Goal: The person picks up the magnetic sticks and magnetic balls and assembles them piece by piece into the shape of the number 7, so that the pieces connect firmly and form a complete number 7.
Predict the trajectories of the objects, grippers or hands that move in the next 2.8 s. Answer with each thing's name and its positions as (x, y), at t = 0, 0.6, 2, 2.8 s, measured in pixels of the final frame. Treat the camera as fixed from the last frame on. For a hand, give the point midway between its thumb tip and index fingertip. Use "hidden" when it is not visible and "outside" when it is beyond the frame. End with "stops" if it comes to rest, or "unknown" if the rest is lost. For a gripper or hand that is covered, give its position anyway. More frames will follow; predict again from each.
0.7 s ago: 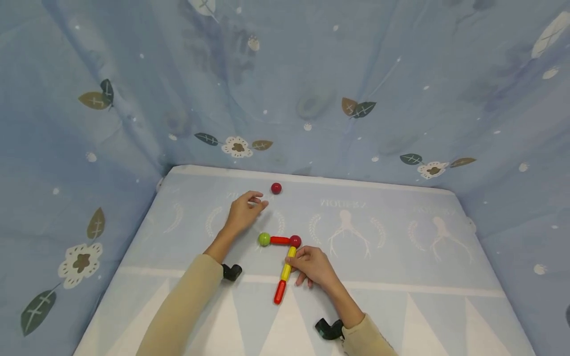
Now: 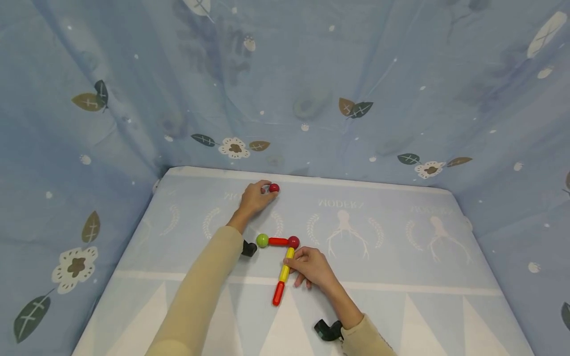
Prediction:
red magnetic ball: (274, 188) (274, 193) (266, 308) (271, 313)
left hand: (271, 188) (270, 193) (264, 309) (268, 316)

